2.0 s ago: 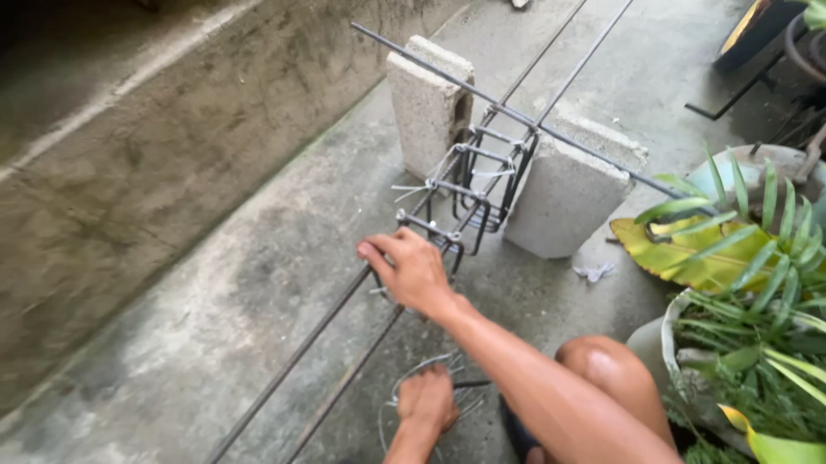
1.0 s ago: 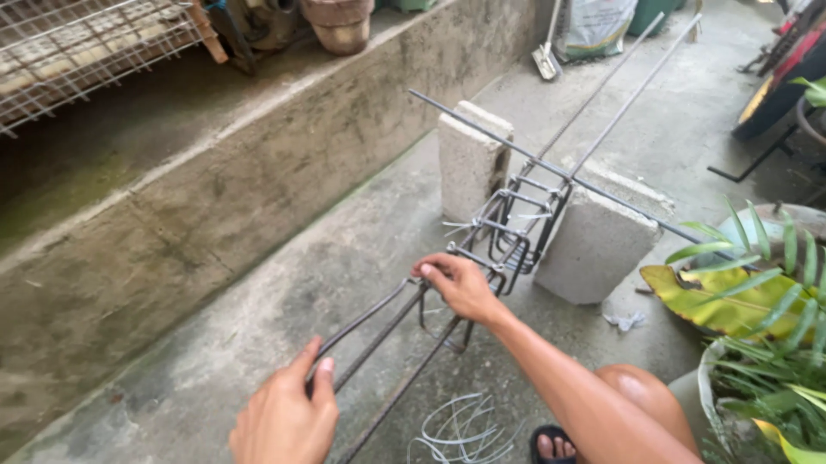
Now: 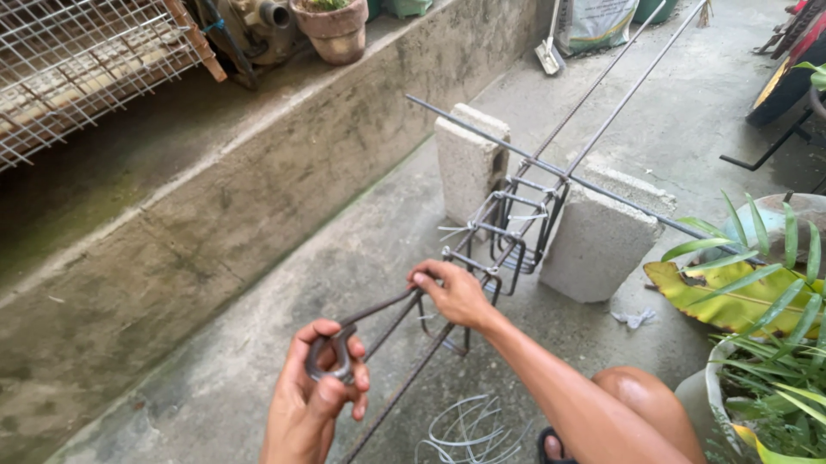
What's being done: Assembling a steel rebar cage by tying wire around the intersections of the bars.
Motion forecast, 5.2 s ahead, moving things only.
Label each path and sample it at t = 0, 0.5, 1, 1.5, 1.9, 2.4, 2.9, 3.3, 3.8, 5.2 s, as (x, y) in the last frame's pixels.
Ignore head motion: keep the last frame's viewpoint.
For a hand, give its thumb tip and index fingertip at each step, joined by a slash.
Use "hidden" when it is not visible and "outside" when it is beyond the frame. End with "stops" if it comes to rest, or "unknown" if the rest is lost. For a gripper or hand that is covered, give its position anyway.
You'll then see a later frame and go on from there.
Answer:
bent rebar tying hook: (351, 325) (339, 320) (326, 319) (308, 322) (314, 327) (367, 312) (319, 323) (322, 339) (343, 337) (369, 305)
left hand: (338, 380)/(335, 326) (276, 343)/(308, 322) (259, 312)/(291, 329) (208, 296)/(264, 326) (219, 293)/(275, 333) (385, 299)/(357, 292) (215, 287)/(248, 287) (222, 319)/(241, 313) (266, 329)/(317, 271) (354, 306)/(341, 278)
right hand: (420, 280)/(413, 279) (419, 307)/(407, 284) (407, 311)/(404, 285) (408, 308)/(405, 280) (409, 310)/(404, 277) (414, 308)/(406, 283) (413, 309)/(409, 285) (415, 308)/(410, 281) (417, 307)/(410, 279) (430, 303)/(408, 282)

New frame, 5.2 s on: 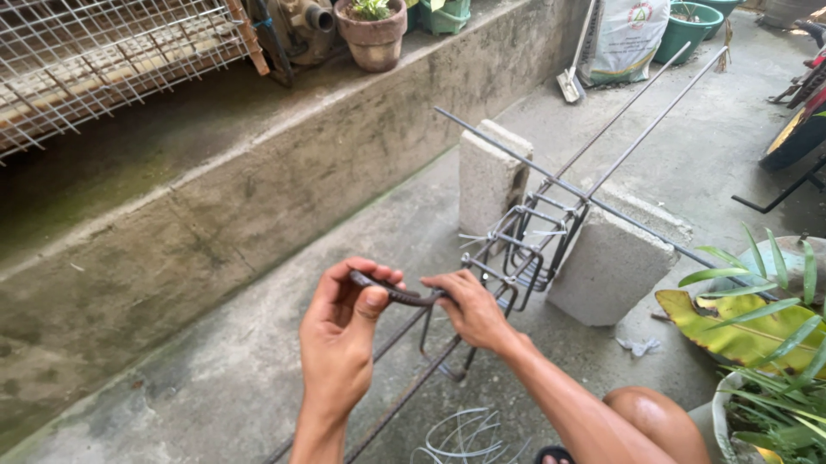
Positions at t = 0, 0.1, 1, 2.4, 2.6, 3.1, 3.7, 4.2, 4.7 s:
bent rebar tying hook: (398, 295) (393, 293) (368, 280) (371, 281) (371, 284) stops
left hand: (384, 295)/(373, 267) (378, 293)/(368, 268) (332, 281)/(321, 272) (342, 282)/(332, 274) (342, 284)/(335, 277) (340, 275)/(333, 276) (338, 276)/(330, 277) (336, 281)/(329, 282) (346, 288)/(336, 281)
right hand: (445, 304)/(425, 282) (443, 304)/(426, 283) (449, 303)/(424, 276) (419, 292)/(437, 294) (418, 288)/(441, 299) (422, 302)/(433, 299) (418, 308)/(429, 298) (415, 300)/(427, 278) (418, 299)/(430, 276)

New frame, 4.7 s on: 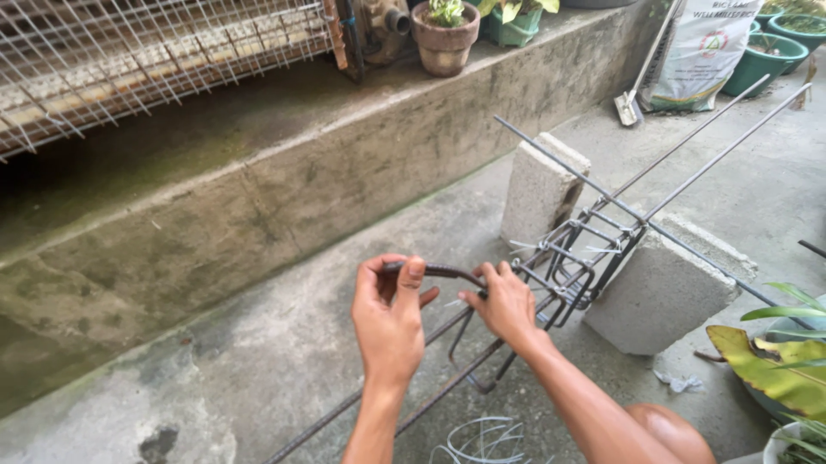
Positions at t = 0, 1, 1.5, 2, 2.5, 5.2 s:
bent rebar tying hook: (436, 271) (454, 270) (413, 289) (285, 390) outside outside
left hand: (419, 268)/(407, 262) (429, 256)/(413, 257) (387, 281)/(346, 263) (309, 400)/(296, 388) outside outside
right hand: (464, 297)/(478, 277) (492, 294)/(485, 284) (492, 296)/(488, 285) outside (379, 372)/(380, 355) (390, 348)/(404, 349)

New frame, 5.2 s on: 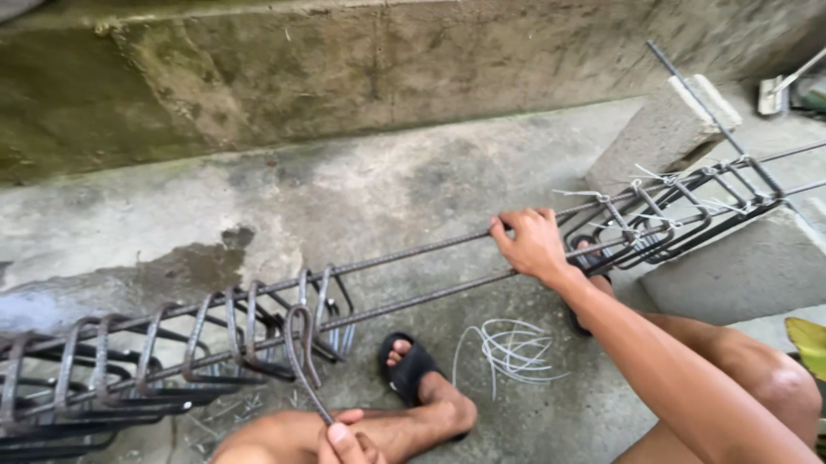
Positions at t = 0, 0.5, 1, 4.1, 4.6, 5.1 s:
bent rebar tying hook: (310, 384) (287, 381) (261, 378) hidden hidden (317, 322)
rectangular steel stirrup: (336, 312) (336, 312) (336, 312) hidden hidden (493, 264)
right hand: (495, 224)/(503, 232) (522, 221)/(521, 220) (532, 224)/(534, 223) (530, 250)/(522, 234) (529, 249)/(520, 229) (550, 242)/(545, 240)

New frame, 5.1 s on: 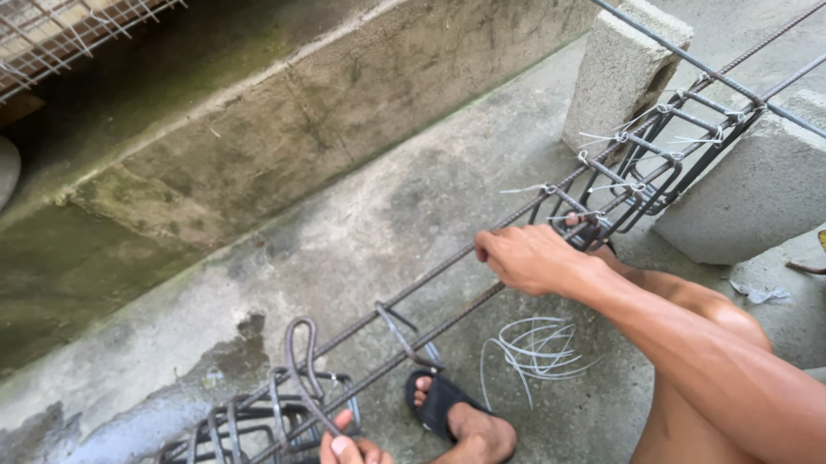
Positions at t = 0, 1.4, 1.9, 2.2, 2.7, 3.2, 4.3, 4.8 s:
bent rebar tying hook: (310, 400) hidden hidden hidden (383, 376) (407, 344) (441, 356) (402, 349)
rectangular steel stirrup: (408, 335) (408, 335) (408, 335) (435, 315) (458, 297) stops
right hand: (492, 257)/(490, 254) (516, 264)/(527, 264) (527, 269)/(533, 267) (534, 256)/(529, 262) (529, 243)/(529, 263) (532, 244)/(543, 240) (555, 236)/(555, 234) (541, 251)/(554, 250)

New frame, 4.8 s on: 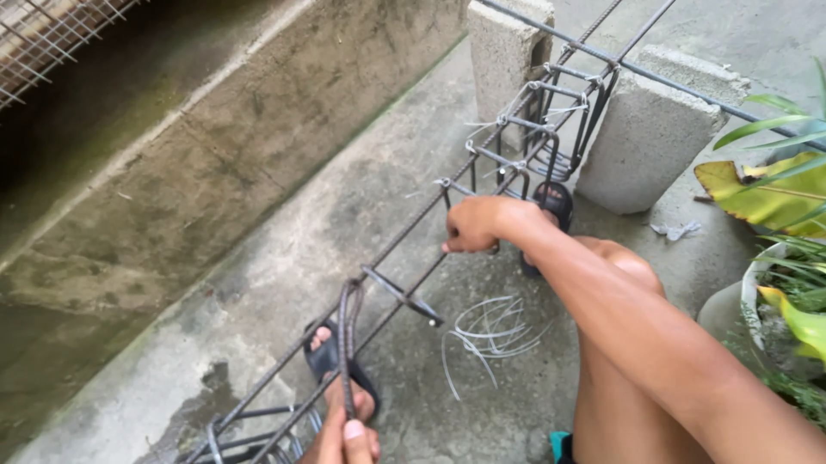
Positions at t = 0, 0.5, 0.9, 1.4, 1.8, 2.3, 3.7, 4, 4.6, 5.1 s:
bent rebar tying hook: (346, 371) (386, 326) (368, 339) (387, 378) (291, 380) (296, 323) (393, 360) (294, 353) (337, 296) (313, 300)
rectangular steel stirrup: (403, 298) (403, 298) (403, 298) (403, 298) (403, 298) (404, 284) (410, 285) (414, 281) (424, 267) (431, 264)
left hand: (353, 432)/(351, 396) (405, 376)/(409, 356) (357, 368)/(391, 364) (363, 412)/(376, 419) (330, 412)/(335, 432) (331, 374)/(329, 352) (412, 413)/(427, 397) (336, 382)/(344, 365) (352, 330)/(364, 319) (334, 331)/(347, 322)
right hand: (448, 251)/(464, 246) (442, 261)/(461, 258) (450, 207)/(462, 209) (470, 186)/(472, 183) (451, 195)/(460, 188) (418, 317)/(429, 314) (439, 313)/(449, 312) (443, 308)/(453, 305) (453, 302)/(462, 294) (455, 300)/(465, 294)

